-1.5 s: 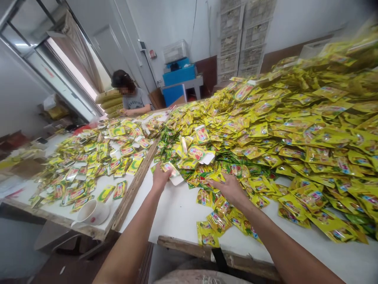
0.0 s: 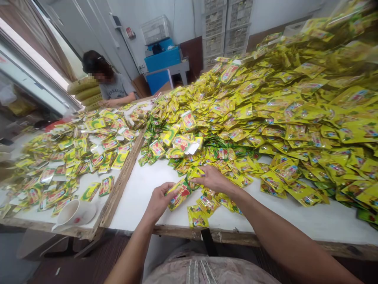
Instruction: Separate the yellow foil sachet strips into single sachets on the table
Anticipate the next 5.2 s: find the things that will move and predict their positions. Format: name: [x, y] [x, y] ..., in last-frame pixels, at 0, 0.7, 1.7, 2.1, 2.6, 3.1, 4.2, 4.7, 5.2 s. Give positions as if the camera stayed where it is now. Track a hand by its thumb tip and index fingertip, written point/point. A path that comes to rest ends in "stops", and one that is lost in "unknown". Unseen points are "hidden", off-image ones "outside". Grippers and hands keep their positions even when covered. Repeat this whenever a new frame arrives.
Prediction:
yellow-green printed carton: [179, 195] [184, 192] [182, 191] [167, 195] hidden hidden hidden hidden hidden
yellow-green printed carton: [157, 148] [157, 148] [157, 148] [157, 148] [157, 148] [157, 148] [157, 148] [157, 148] [149, 150]
small bunch of yellow sachets: hidden hidden hidden hidden [183, 166] [178, 174] [191, 170] [195, 167] [196, 166]
left hand: [179, 190]/[180, 189] [183, 187]/[183, 183] [184, 184]/[181, 178] [168, 183]/[166, 180] [175, 165]/[172, 171] [180, 178]/[174, 179] [182, 170]/[174, 173] [167, 157]/[165, 161] [157, 150]/[153, 150]
right hand: [192, 178]/[198, 179] [191, 169]/[194, 167] [189, 177]/[188, 172] [192, 171]/[189, 165] [196, 179]/[192, 169] [198, 173]/[195, 169] [190, 169]/[194, 169] [191, 168]/[194, 166] [194, 168]/[195, 166]

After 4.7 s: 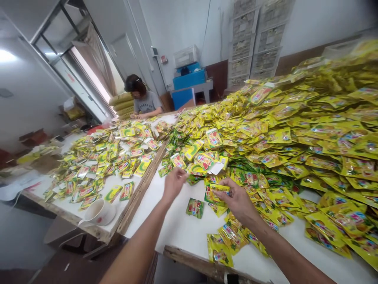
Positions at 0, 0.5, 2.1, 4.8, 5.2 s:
yellow-green printed carton: [178, 162] [171, 163] hidden hidden hidden
green foil sachet: [195, 207] [195, 207] [195, 207] [195, 207] [192, 199]
left hand: [188, 173]/[185, 176] [179, 164]/[174, 164] unknown
right hand: [215, 190]/[217, 188] [218, 190]/[218, 188] [226, 184]/[224, 182] unknown

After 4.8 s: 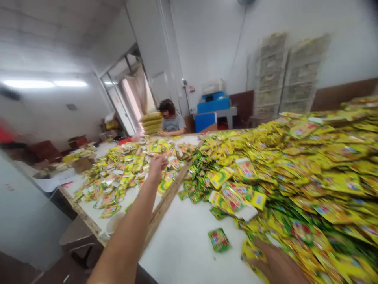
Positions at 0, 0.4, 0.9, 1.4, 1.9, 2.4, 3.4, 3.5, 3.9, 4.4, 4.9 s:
yellow-green printed carton: [223, 204] [223, 204] [223, 204] [223, 204] [233, 209] [231, 213] [232, 248] [231, 246] [232, 248] [242, 265] [239, 254]
yellow-green printed carton: [234, 197] [234, 197] [234, 197] [234, 197] [233, 201] [227, 204] [227, 224] stops
green foil sachet: [219, 240] [218, 239] [232, 242] [242, 234] hidden hidden hidden hidden hidden hidden hidden
yellow foil sachet: hidden [263, 237] [251, 239] [259, 239] [281, 226] [276, 228] [281, 227] [281, 227] [279, 230] [257, 236] hidden
left hand: [166, 154]/[164, 158] [218, 236]/[209, 232] [243, 242]/[237, 238] [251, 228]/[246, 232] [228, 211]/[229, 201] [229, 224]/[225, 204] [235, 259]/[230, 238] [233, 259]/[230, 239] [230, 252]/[225, 248] [243, 258]/[239, 248] [237, 245]/[234, 236]

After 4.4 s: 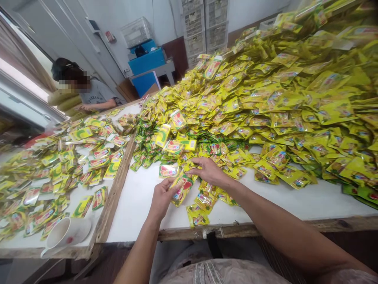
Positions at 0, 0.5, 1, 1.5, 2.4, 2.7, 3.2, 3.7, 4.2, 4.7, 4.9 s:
yellow-green printed carton: [182, 189] [179, 184] [175, 197] hidden hidden hidden hidden hidden hidden hidden hidden
yellow-green printed carton: [169, 170] [169, 170] [169, 170] [169, 170] [179, 190] [183, 188] [175, 192] [167, 191] [172, 191] [171, 198] [173, 196]
yellow foil sachet: hidden hidden hidden hidden hidden hidden [186, 160] [191, 159] [190, 164] [182, 176] [182, 179]
right hand: [187, 172]/[190, 170] [184, 171]/[183, 172] [177, 191]/[175, 191] [204, 173]/[194, 170] [191, 173]/[188, 172] [191, 168]/[188, 168] [187, 168]/[183, 161] [196, 158]/[194, 160] [188, 167]/[198, 170] [181, 180]/[182, 178] [185, 181]/[180, 181]

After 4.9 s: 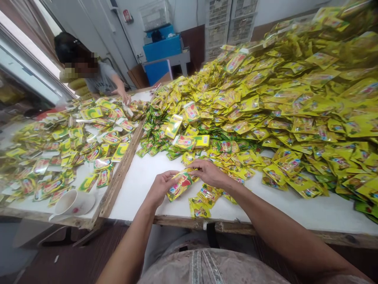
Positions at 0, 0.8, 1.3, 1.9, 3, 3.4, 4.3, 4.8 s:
yellow-green printed carton: [184, 142] [184, 142] [184, 142] [184, 142] [184, 142] [182, 142] [185, 192] [182, 202]
small bunch of yellow and green sachets: hidden hidden [187, 162] [179, 176] [193, 163] [203, 163] [192, 168] [187, 178]
right hand: [191, 172]/[187, 172] [182, 179]/[180, 165] [189, 166]/[188, 165] [199, 168]/[196, 160] [191, 164]/[191, 165] [204, 162]/[202, 161] [192, 169]/[187, 166] [188, 177]/[186, 176]

